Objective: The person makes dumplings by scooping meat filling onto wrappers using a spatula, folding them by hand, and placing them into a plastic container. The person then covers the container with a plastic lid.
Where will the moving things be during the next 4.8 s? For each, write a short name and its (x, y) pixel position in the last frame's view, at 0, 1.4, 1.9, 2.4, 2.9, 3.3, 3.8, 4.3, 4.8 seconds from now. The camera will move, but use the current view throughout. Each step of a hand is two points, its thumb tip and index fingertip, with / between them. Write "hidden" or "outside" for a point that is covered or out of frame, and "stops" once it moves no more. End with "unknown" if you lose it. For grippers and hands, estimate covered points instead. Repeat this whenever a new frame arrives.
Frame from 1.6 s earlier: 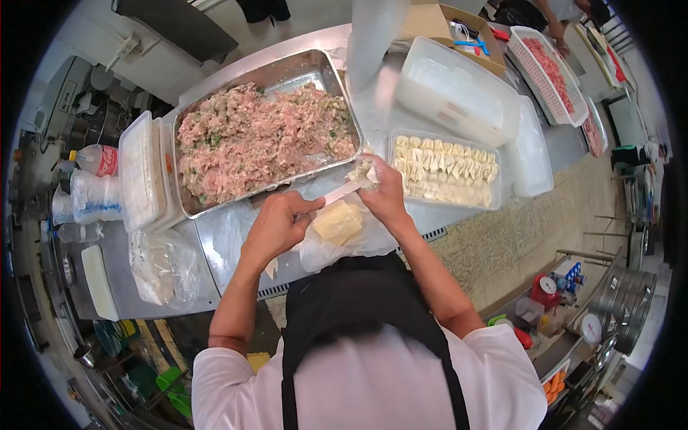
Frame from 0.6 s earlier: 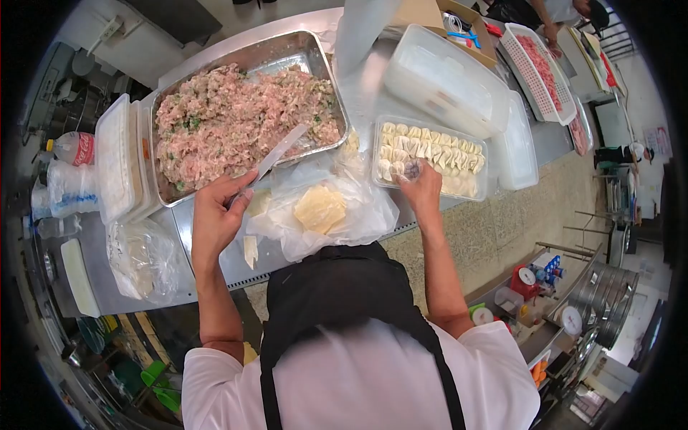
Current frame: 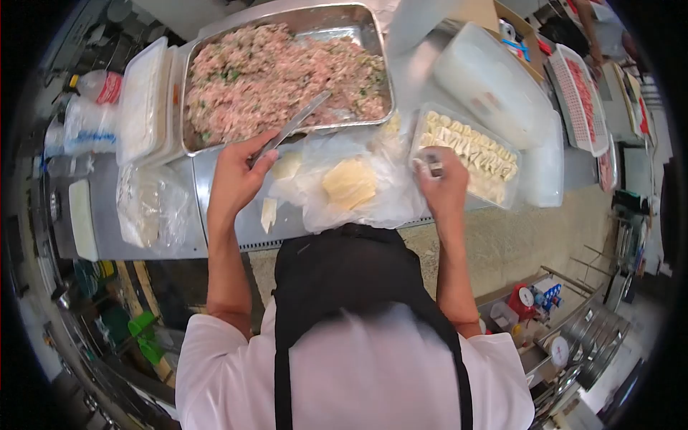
flat metal spatula: (296, 121) (324, 115) (357, 143) (282, 132) (331, 122) (362, 139) (368, 152) (334, 114) (326, 118)
dumpling wrapper: (349, 183) (404, 157) (396, 132) (416, 138) (406, 142) (405, 134) (394, 139) (477, 151) (454, 155)
left hand: (273, 155)/(275, 133) (295, 126)/(308, 119) (317, 160)/(334, 147) (246, 137)/(265, 123) (274, 137)/(298, 125) (321, 164)/(335, 151) (325, 176)/(341, 160) (289, 153)/(300, 132) (285, 159)/(295, 136)
right hand: (416, 165)/(424, 153) (424, 147)/(403, 134) (412, 124)/(393, 112) (439, 130)/(420, 117) (424, 132)/(406, 121) (426, 128)/(407, 115) (379, 155)/(385, 130) (480, 145)/(474, 155) (451, 157)/(467, 148)

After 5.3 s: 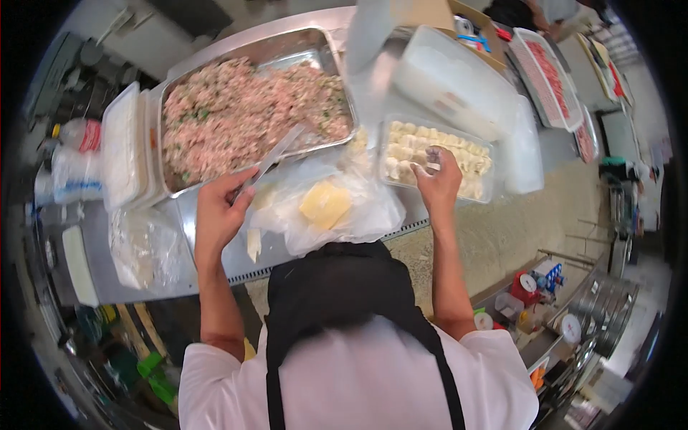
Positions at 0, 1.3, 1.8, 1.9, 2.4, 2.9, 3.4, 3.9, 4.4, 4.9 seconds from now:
flat metal spatula: (275, 154) (285, 185) (301, 171) (300, 167) (293, 151) (287, 133) (314, 148) (332, 169) (302, 137) (331, 155)
dumpling wrapper: (325, 204) (315, 198) (320, 198) (320, 203) (377, 172) (392, 172) (372, 157) (359, 148) (386, 150) (362, 146)
left hand: (252, 192)/(254, 170) (272, 207)/(275, 191) (314, 206)/(307, 202) (309, 205)/(303, 198) (302, 151)/(302, 144) (266, 143)/(270, 139) (281, 167)/(303, 150) (300, 193)/(315, 175) (277, 146)/(282, 141) (297, 175)/(314, 160)
right hand: (417, 163)/(429, 153) (320, 220)/(320, 209) (321, 200)/(323, 198) (329, 192)/(330, 191) (405, 157)/(376, 150) (413, 162)/(393, 145) (397, 144)/(375, 137) (379, 136)/(357, 128) (408, 138)/(388, 127) (385, 132)/(361, 123)

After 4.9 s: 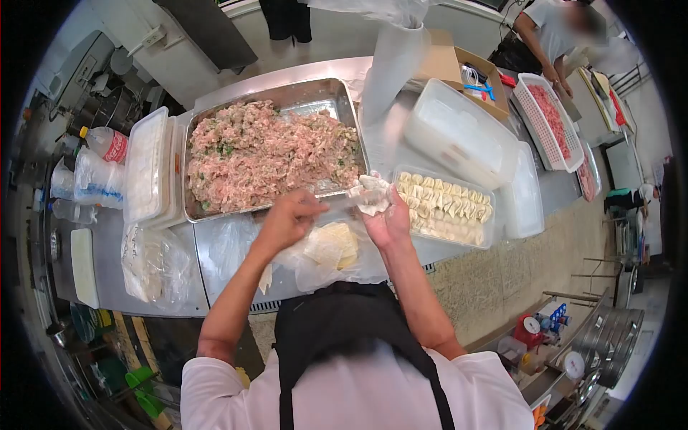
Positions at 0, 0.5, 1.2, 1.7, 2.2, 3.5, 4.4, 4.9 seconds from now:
flat metal spatula: (344, 202) (351, 211) (319, 200) (328, 195) (326, 197) (313, 200) (290, 196) (299, 189)
dumpling wrapper: (372, 195) (384, 198) (384, 212) (336, 218) (343, 220) (425, 217) stops
dumpling wrapper: (330, 244) (330, 244) (330, 244) (330, 244) (330, 244) (330, 244) (318, 236) (367, 230)
left hand: (313, 217)/(329, 206) (319, 235)/(328, 222) (289, 239)/(299, 217) (343, 233)/(331, 220) (350, 228)/(336, 218) (327, 235)/(314, 229) (292, 227)/(284, 218) (305, 191)/(310, 182)
right hand: (393, 183)/(372, 173) (403, 188)/(386, 178) (365, 212)/(371, 207) (356, 191)/(334, 194) (359, 199)/(339, 204) (419, 224)/(436, 214) (328, 251)/(328, 244) (395, 206)/(367, 206)

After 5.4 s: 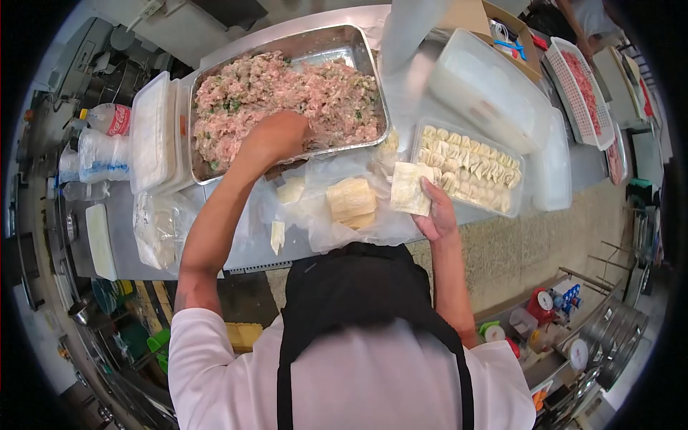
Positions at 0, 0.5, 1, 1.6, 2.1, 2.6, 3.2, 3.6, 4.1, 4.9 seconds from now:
flat metal spatula: (320, 135) (323, 141) (349, 148) (356, 163) (382, 165) (367, 181) (331, 143) (327, 146) (309, 151) (334, 131)
dumpling wrapper: (414, 188) (410, 180) (389, 162) (408, 151) (411, 146) (394, 163) (478, 174) (466, 171) hidden hidden
left hand: (292, 143)/(311, 134) (296, 154)/(315, 143) (314, 170)/(334, 153) (316, 194)/(338, 175) (341, 192)/(361, 171) (326, 203)/(348, 185) (295, 185)/(304, 159) (293, 185)/(302, 160) (286, 183)/(290, 161) (311, 141)/(315, 137)
right hand: (427, 177)/(407, 167) (429, 168)/(410, 159) (414, 148)/(390, 137) (428, 145)/(411, 134) (432, 142)/(417, 130) (388, 169)/(391, 143) (478, 167)/(483, 173) (461, 173)/(476, 166) (402, 198)/(406, 188) (351, 214)/(350, 209)

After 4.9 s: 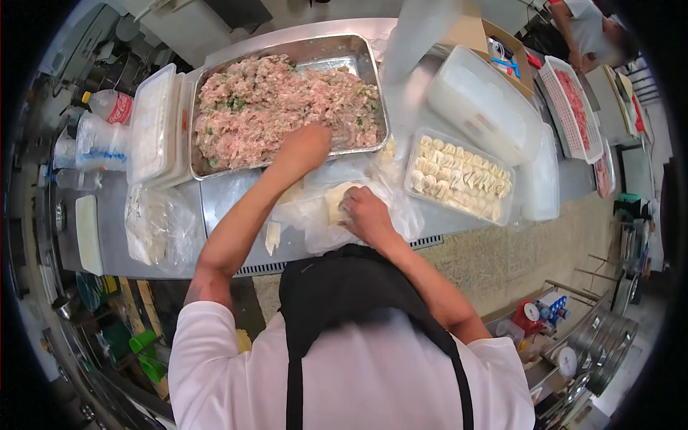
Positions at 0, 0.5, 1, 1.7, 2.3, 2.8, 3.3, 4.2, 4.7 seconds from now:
flat metal spatula: (338, 134) (318, 133) (338, 145) (332, 138) (358, 145) (374, 167) (344, 139) (364, 151) (377, 165)
dumpling wrapper: (341, 201) (346, 207) (403, 168) (421, 161) (406, 157) (407, 150) (426, 158) (405, 154) (413, 151)
left hand: (315, 142)/(319, 139) (294, 141)/(301, 137) (307, 164)/(325, 152) (308, 144)/(319, 137) (321, 160)/(337, 149) (344, 186)/(361, 173) (320, 155)/(334, 148) (321, 178)/(343, 161) (344, 181)/(362, 169)
right hand: (349, 216)/(349, 211) (364, 198)/(365, 196) (425, 166)/(404, 154) (444, 154)/(425, 142) (431, 151)/(413, 139) (424, 142)/(405, 131) (443, 154)/(429, 142) (426, 147)/(408, 135) (432, 146)/(416, 134)

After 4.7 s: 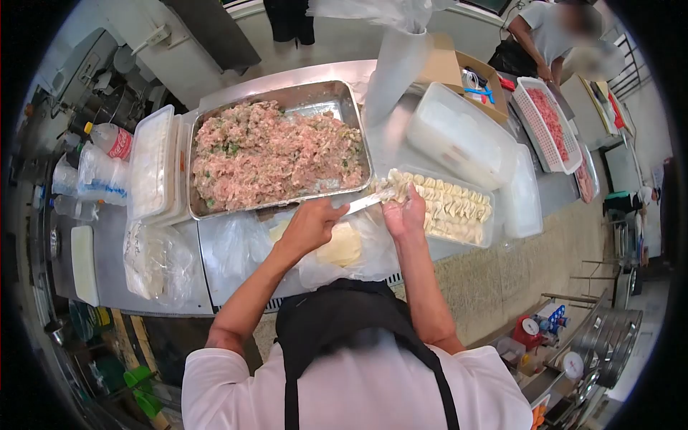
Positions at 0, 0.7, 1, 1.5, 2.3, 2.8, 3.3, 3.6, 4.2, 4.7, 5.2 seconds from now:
flat metal spatula: (362, 203) (361, 216) (333, 178) (325, 191) (315, 196) (293, 200) (328, 184) (323, 182) (321, 183) (323, 184) (349, 211)
dumpling wrapper: (394, 188) (381, 199) (404, 210) (453, 220) (429, 221) hidden hidden hidden hidden hidden hidden
dumpling wrapper: (341, 245) (341, 245) (341, 245) (341, 245) (341, 245) (326, 240) (341, 240) (393, 224) (389, 214) (387, 208) (376, 196)
left hand: (333, 220)/(349, 208) (325, 230)/(345, 216) (296, 214)/(310, 192) (294, 222)/(303, 201) (291, 222)/(297, 203) (272, 224)/(278, 209) (310, 185)/(316, 182) (304, 189)/(304, 184) (293, 194)/(312, 184) (297, 198)/(315, 186) (319, 232)/(332, 216)
right hand: (412, 182)/(396, 172) (373, 205)/(380, 190) (409, 190)/(402, 202) (451, 220)/(458, 213) (428, 222)/(441, 210) (332, 250)/(333, 248) (360, 228)/(361, 227) (415, 208)/(384, 202) (402, 204)/(388, 198) (402, 198)/(387, 191) (391, 188)/(373, 180)

